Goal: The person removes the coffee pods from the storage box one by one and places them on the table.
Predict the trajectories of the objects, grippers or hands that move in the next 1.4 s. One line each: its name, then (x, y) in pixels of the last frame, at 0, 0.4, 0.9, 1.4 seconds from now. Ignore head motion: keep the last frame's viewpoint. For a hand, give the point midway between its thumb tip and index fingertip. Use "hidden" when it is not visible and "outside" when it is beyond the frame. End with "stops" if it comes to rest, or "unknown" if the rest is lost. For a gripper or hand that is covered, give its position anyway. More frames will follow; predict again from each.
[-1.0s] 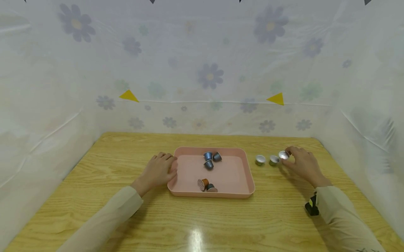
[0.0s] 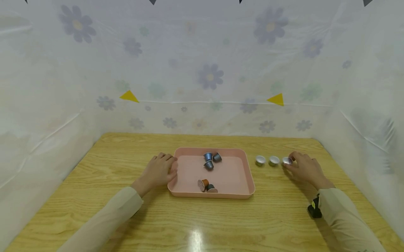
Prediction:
right hand: (289, 163) (290, 163) (290, 159) (280, 155)

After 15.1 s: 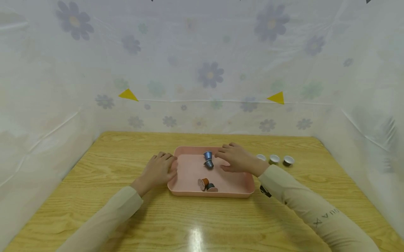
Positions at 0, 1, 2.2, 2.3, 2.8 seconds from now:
right hand: (219, 163) (209, 162) (208, 164) stops

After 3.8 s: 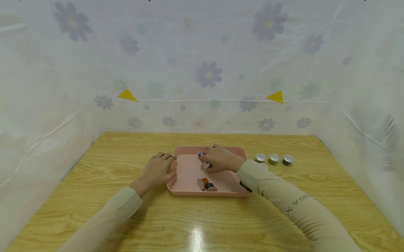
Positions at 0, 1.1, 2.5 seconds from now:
dark gray coffee pod with silver lid: (208, 165) (215, 158) (237, 156)
right hand: (206, 167) (213, 160) (236, 159)

